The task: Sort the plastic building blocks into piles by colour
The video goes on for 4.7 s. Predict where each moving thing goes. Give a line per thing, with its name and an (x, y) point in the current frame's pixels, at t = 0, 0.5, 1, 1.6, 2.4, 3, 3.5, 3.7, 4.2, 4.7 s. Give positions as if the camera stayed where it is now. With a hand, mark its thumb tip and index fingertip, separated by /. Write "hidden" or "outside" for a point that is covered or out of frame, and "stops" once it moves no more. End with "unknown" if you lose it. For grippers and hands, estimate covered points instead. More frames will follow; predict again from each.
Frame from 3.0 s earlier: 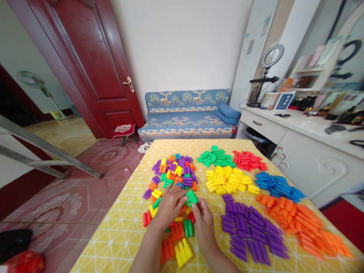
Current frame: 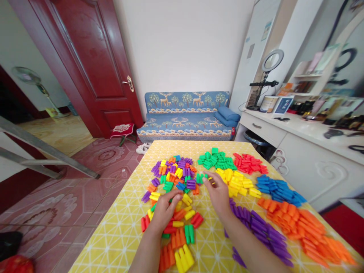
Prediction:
green building block: (201, 178) (228, 162) hidden hidden hidden hidden hidden hidden hidden hidden
orange building block: hidden hidden hidden hidden (187, 195) (310, 218) (305, 215) (303, 214) hidden hidden
left hand: (180, 195)/(184, 192) (181, 198)/(185, 197) (180, 196)/(184, 196) (173, 192)/(177, 189) (175, 192)/(177, 187) (177, 192)/(179, 191) stops
right hand: (205, 178)/(204, 173) (227, 152)/(227, 152) (211, 166)/(207, 163) (175, 188)/(175, 185) (190, 198)/(188, 193) (299, 203)/(299, 204) (295, 205)/(294, 204) (293, 203)/(291, 202) (204, 211)/(197, 204) (241, 201)/(236, 196)

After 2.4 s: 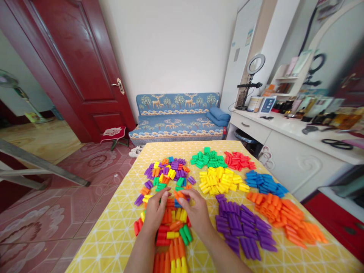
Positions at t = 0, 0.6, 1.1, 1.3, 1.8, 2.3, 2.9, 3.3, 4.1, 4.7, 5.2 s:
orange building block: (180, 195) (290, 206) (286, 203) (284, 203) hidden hidden hidden hidden hidden hidden hidden
orange building block: hidden hidden hidden hidden (237, 199) (237, 199) (237, 197) (243, 200) stops
purple building block: hidden (185, 200) (185, 200) (185, 200) (185, 200) (185, 200) (185, 200) (185, 200) (188, 194) (217, 208) (219, 208)
left hand: (167, 193)/(170, 188) (169, 193)/(172, 192) (169, 193)/(172, 193) (169, 193)/(173, 193) (170, 193)/(173, 191) (170, 193)/(174, 191) (169, 193)/(173, 192) (169, 193)/(173, 192) (177, 203)/(178, 199) stops
right hand: (182, 197)/(180, 192) (280, 193)/(281, 194) (278, 195)/(277, 195) (275, 194)/(275, 193) (197, 209)/(189, 203) (230, 196)/(226, 192) (241, 194)/(235, 194) (247, 196)/(239, 196) (192, 199)/(186, 191) (223, 212)/(213, 209) (189, 214)/(182, 200)

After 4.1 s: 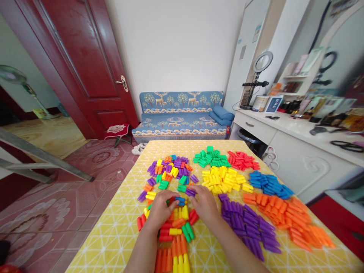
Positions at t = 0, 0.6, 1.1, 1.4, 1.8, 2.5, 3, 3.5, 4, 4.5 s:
purple building block: (191, 193) (219, 208) (222, 207) (222, 207) hidden hidden hidden hidden hidden hidden
blue building block: (180, 202) (180, 202) (180, 202) (181, 206) (191, 199) (259, 176) hidden hidden hidden hidden
green building block: (164, 185) (164, 185) (164, 185) (164, 185) (164, 185) (164, 185) (164, 185) (168, 188) (172, 192) (172, 187)
green building block: (182, 188) (182, 188) (182, 188) (182, 188) (182, 188) (182, 188) (182, 188) (182, 188) (178, 193) (179, 196)
left hand: (180, 201)/(181, 196) (178, 200)/(180, 196) (179, 199)/(180, 197) (181, 201)/(181, 201) (180, 199)/(180, 199) (179, 198)/(180, 199) (177, 198)/(180, 195) (167, 196)/(168, 180) (170, 199)/(176, 185) (171, 190)/(171, 179)
right hand: (195, 197)/(189, 189) (226, 211)/(216, 208) (192, 212)/(185, 198) (183, 208)/(179, 201) (196, 202)/(192, 194) (260, 177)/(257, 175) (203, 201)/(195, 191) (185, 191)/(178, 179) (182, 200)/(176, 187) (182, 193)/(182, 185)

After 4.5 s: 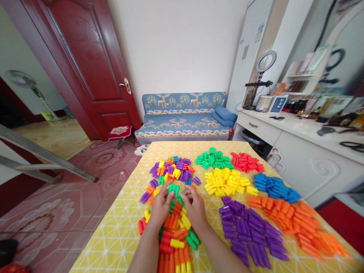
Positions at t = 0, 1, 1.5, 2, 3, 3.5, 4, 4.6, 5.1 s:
green building block: (174, 190) (212, 158) (214, 161) hidden hidden hidden hidden hidden hidden
green building block: (181, 199) (179, 196) (179, 196) (179, 197) (188, 194) (213, 160) (211, 161) hidden hidden
yellow building block: hidden (159, 192) (159, 192) (159, 192) (159, 192) (159, 192) (159, 192) (165, 197) (164, 195)
left hand: (173, 192)/(173, 181) (178, 198)/(180, 188) (177, 199)/(179, 189) (175, 196)/(178, 185) (184, 206)/(184, 193) (183, 207)/(184, 197) (183, 207)/(184, 197) (172, 190)/(175, 186) (166, 196)/(166, 190)
right hand: (184, 195)/(184, 187) (207, 160)/(208, 157) (214, 151)/(215, 152) unknown

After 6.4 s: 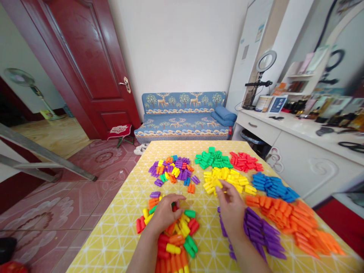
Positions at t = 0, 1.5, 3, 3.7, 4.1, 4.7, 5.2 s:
orange building block: (192, 189) (185, 195) hidden hidden hidden hidden hidden
left hand: (181, 210)/(185, 200) (179, 210)/(184, 187) (183, 209)/(187, 198) (173, 197)/(178, 191) (177, 203)/(181, 194) (178, 198)/(178, 201) (180, 202)/(183, 198)
right hand: (217, 189)/(217, 183) (188, 198)/(184, 196) (243, 211)/(240, 207) (186, 210)/(179, 197) (184, 209)/(180, 200) (184, 206)/(182, 200) (187, 204)/(185, 202)

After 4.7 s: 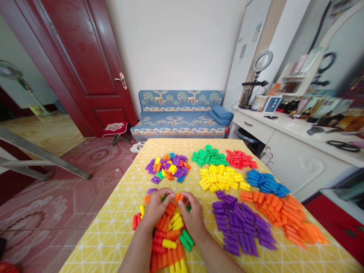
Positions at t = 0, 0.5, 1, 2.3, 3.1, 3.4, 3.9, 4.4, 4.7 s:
orange building block: (179, 198) (179, 196) (247, 179) hidden hidden hidden hidden hidden hidden
green building block: (186, 208) (186, 208) (186, 208) (182, 210) (213, 165) (216, 154) hidden hidden hidden
yellow building block: hidden hidden (177, 221) (177, 221) (177, 221) (177, 221) (177, 221) (177, 221) (179, 211)
right hand: (181, 201)/(179, 196) (184, 200)/(182, 197) (250, 178)/(249, 175) (188, 216)/(179, 204) (209, 165)/(208, 162) (215, 154)/(215, 152) (209, 157)/(207, 153) (183, 227)/(175, 210) (182, 216)/(180, 208)

